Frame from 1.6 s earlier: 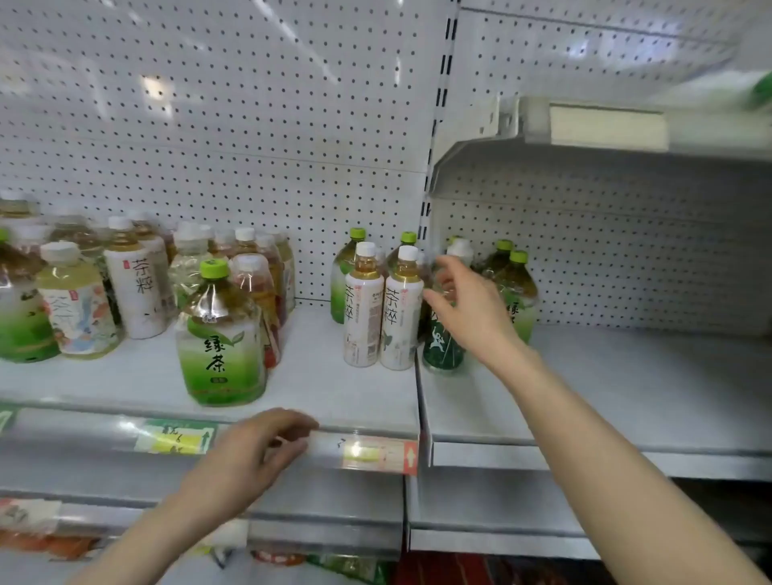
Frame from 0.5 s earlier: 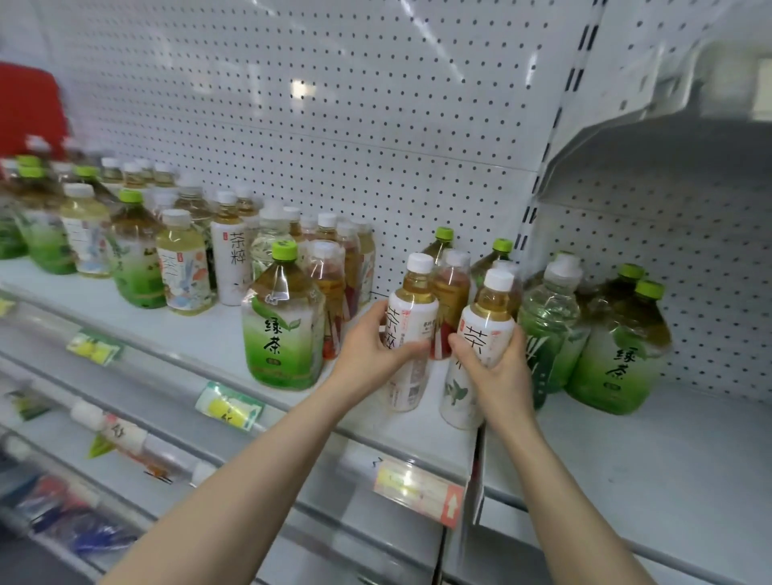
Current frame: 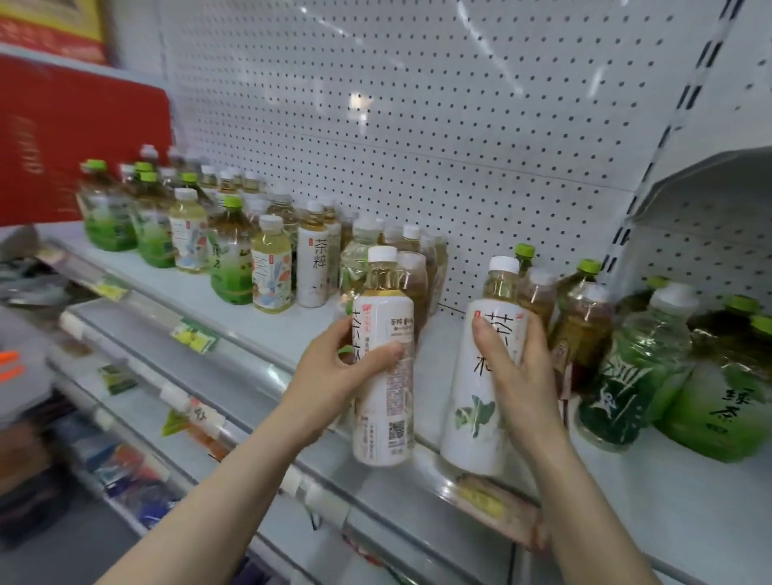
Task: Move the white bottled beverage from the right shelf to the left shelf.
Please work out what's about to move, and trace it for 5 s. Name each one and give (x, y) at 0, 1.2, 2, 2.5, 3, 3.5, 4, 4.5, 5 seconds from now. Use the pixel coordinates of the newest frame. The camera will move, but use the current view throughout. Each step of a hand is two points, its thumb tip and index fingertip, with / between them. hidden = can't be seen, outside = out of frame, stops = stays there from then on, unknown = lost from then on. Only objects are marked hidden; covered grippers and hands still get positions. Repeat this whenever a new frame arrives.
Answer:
white-label tea bottle: (382, 358) (53, 235) (58, 195) (48, 198) (59, 207) (76, 210) (124, 215) (126, 218) (119, 210)
white-label tea bottle: (485, 368) (137, 228) (218, 186) (224, 202) (194, 202) stops
yellow tea bottle with grapefruit label: (189, 232) (189, 232) (189, 232) (189, 232) (184, 229) (169, 236) (310, 269) (302, 260) (295, 251)
left hand: (398, 352)/(386, 325) (78, 239)/(90, 230) (77, 203)/(96, 194) (67, 209)/(89, 197) (82, 220)/(100, 208) (93, 222)/(130, 213) (146, 229)/(168, 215) (150, 231)/(175, 220) (131, 203)/(129, 175)
right hand: (479, 323)/(491, 305) (119, 207)/(163, 193) (202, 182)/(227, 173) (210, 187)/(230, 192) (168, 196)/(190, 198) (164, 190)/(193, 200) (312, 236)/(345, 235) (235, 180)/(260, 172) (150, 200)/(176, 202)

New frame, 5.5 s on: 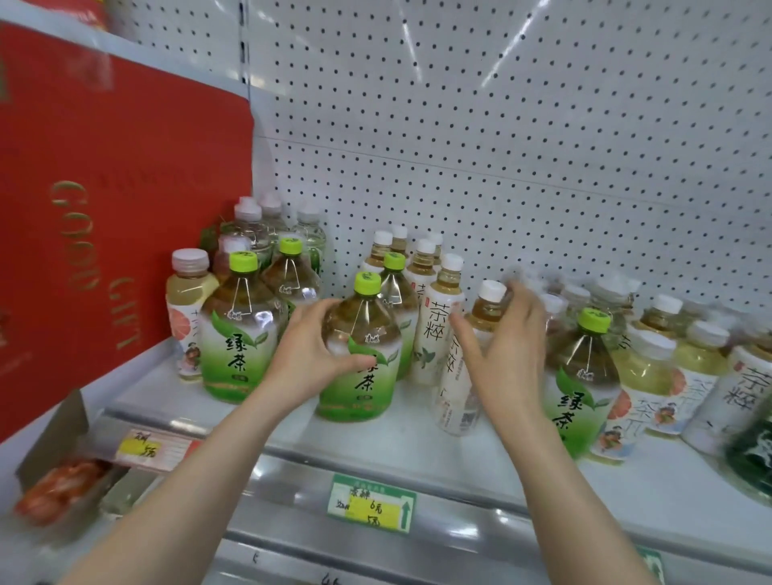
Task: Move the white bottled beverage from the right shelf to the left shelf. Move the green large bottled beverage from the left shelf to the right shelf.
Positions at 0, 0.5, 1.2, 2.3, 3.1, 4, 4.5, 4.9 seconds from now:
white-label tea bottle: (470, 359) (470, 356) (470, 356) (429, 349) (409, 308) (409, 308) hidden hidden
white-label tea bottle: (438, 321) (438, 321) (434, 327) (364, 293) (364, 293) (364, 293) hidden hidden
large green tea bottle: (359, 350) (318, 353) (283, 396) (271, 392) (271, 393) outside outside outside
large green tea bottle: (397, 311) (386, 322) (364, 365) (364, 365) (361, 365) outside hidden outside
left hand: (377, 362)/(340, 297) (336, 358)/(289, 285) (302, 397)/(255, 315) (294, 397)/(261, 320) (289, 389)/(264, 325) outside/(624, 467) outside outside
right hand: (456, 313)/(503, 288) (380, 263)/(402, 256) (439, 265)/(452, 256) (424, 294)/(447, 286) (344, 366)/(383, 317) outside outside outside

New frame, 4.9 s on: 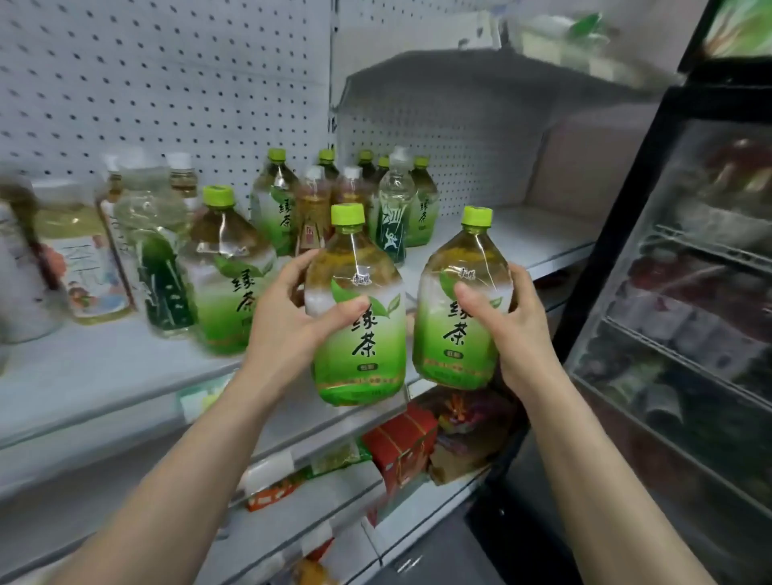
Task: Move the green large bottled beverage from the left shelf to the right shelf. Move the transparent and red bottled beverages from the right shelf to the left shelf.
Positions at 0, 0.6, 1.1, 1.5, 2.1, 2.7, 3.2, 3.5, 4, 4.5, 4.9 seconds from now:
large green tea bottle: (355, 309) (348, 257) (337, 271) (364, 270) (418, 252) (382, 249) (373, 236) stops
large green tea bottle: (463, 302) (471, 213) (447, 216) (447, 206) stops
clear bottle with dark green label: (394, 207) (394, 207) (394, 207) (394, 207) (394, 211) (338, 237) (327, 244) (320, 242) (316, 245) (321, 253) (274, 332)
red and amber drink bottle: (352, 193) (352, 193) (352, 193) (352, 193) (352, 193) (352, 193) (352, 193) (353, 222) (370, 236) (392, 224) (389, 261)
left hand: (369, 302)/(327, 246) (409, 225)/(363, 197) (424, 233)/(376, 213) (450, 229)/(411, 201) (440, 187)/(393, 172) (380, 216)/(346, 197) (370, 225)/(341, 194) (363, 228)/(332, 194) (360, 233)/(325, 207) (382, 230)/(340, 228) (345, 292)/(300, 292)
right hand: (457, 287)/(482, 263) (468, 202)/(485, 189) (445, 214)/(451, 188) (448, 202)/(455, 174) (460, 186)/(451, 188) (412, 208)/(421, 178) (391, 195)/(410, 164) (344, 181)/(350, 152) (363, 197)/(356, 177) (385, 192)/(372, 180) (372, 216)/(350, 192)

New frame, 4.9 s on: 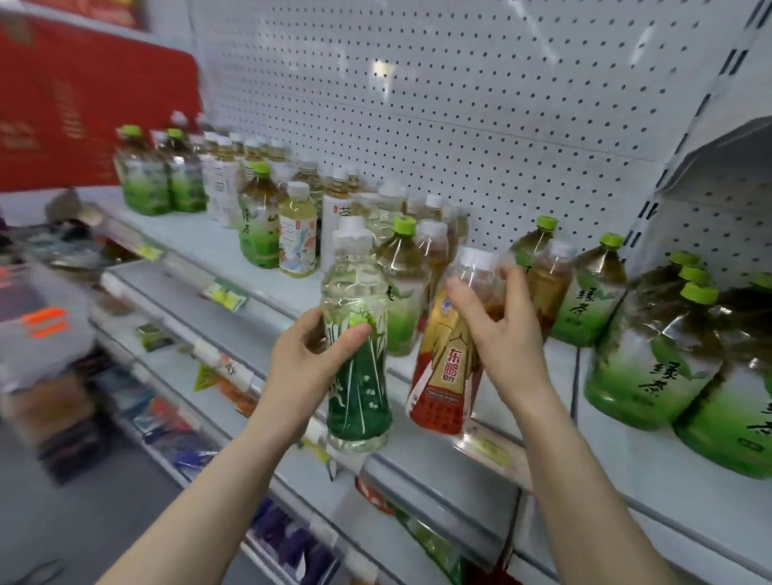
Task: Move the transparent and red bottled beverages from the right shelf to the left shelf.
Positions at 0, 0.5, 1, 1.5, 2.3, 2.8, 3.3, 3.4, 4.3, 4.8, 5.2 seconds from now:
clear bottle with dark green label: (356, 335) (163, 295) (167, 221) (153, 189) (141, 169) (131, 150) (160, 168) (165, 170) (174, 176) (157, 118) (178, 70)
red and amber drink bottle: (456, 343) (226, 314) (207, 229) (175, 189) (228, 199) stops
large green tea bottle: (182, 172) (182, 172) (182, 172) (182, 172) (182, 172) (182, 172) (182, 172) (182, 172) (184, 183) (170, 192) (170, 192)
red and amber drink bottle: hidden hidden hidden hidden hidden hidden hidden hidden (161, 133) (161, 133) (180, 158)
left hand: (367, 327)/(361, 311) (164, 287)/(185, 275) (172, 218)/(173, 223) (159, 186)/(157, 189) (144, 165)/(157, 162) (147, 154)/(151, 142) (147, 156)/(127, 120) (143, 156)/(122, 118) (176, 141)/(178, 143) (143, 126)/(156, 117) (183, 132)/(198, 123)
right hand: (453, 284)/(474, 257) (241, 266)/(286, 255) (216, 194)/(256, 186) (177, 162)/(214, 164) (236, 182)/(256, 160) (123, 115)/(157, 127) (157, 136)/(199, 137) (162, 138)/(202, 139) (181, 145)/(221, 142) (152, 76)/(203, 79) (179, 22)/(221, 24)

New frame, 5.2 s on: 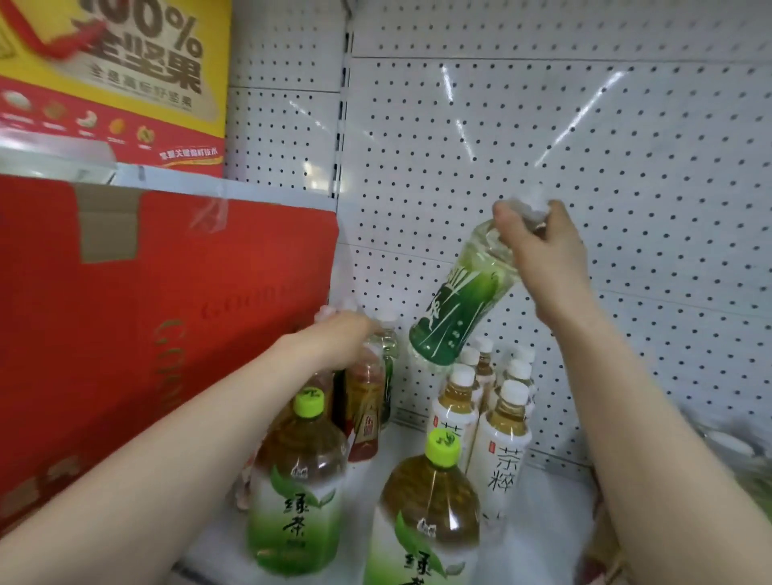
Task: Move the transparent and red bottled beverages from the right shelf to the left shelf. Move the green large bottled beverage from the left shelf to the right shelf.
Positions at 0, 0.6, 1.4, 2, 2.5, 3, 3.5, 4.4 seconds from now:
clear bottle with dark green label: (470, 283) (391, 343) (364, 368) (364, 368) (364, 368) (364, 368) hidden hidden
large green tea bottle: (298, 485) (298, 485) (294, 481) (296, 483) (347, 491) outside outside hidden
large green tea bottle: (426, 525) (426, 525) (426, 525) (423, 520) (493, 521) outside hidden hidden
red and amber drink bottle: (362, 404) (366, 451) (367, 453) (367, 453) (367, 453) (367, 453) hidden hidden
left hand: (375, 357)/(383, 330) (377, 410)/(398, 381) (312, 390)/(327, 403) (326, 522)/(280, 437) (382, 573)/(305, 467) outside unknown
right hand: (498, 203)/(530, 198) (377, 305)/(407, 279) (392, 336)/(388, 326) (401, 579)/(450, 470) (491, 575)/(556, 493) outside unknown

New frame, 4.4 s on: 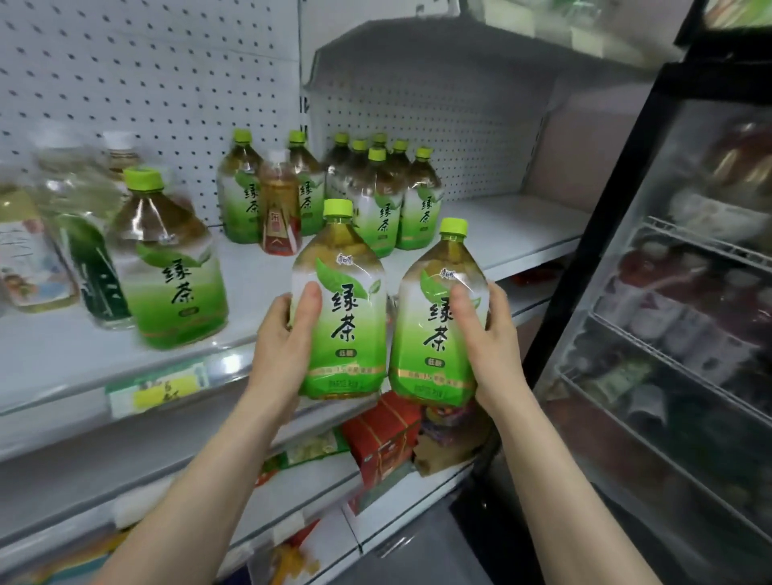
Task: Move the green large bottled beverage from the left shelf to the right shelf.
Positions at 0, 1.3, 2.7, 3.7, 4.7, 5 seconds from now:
large green tea bottle: (340, 302) (355, 234) (273, 203) (293, 180) stops
large green tea bottle: (439, 316) (432, 210) (428, 205) (376, 220) (319, 193) (323, 187)
red and amber drink bottle: (279, 205) (279, 205) (262, 239) (258, 240) (263, 238) (266, 235)
left hand: (315, 285)/(321, 298) (364, 223)/(340, 227) (280, 222)/(232, 191) (284, 234)/(230, 195) (287, 233)/(239, 194) (290, 240)/(236, 196)
right hand: (453, 289)/(467, 265) (432, 182)/(442, 148) (256, 149)/(262, 159) (347, 207)/(368, 155) (319, 208)/(296, 161) (311, 190)/(297, 145)

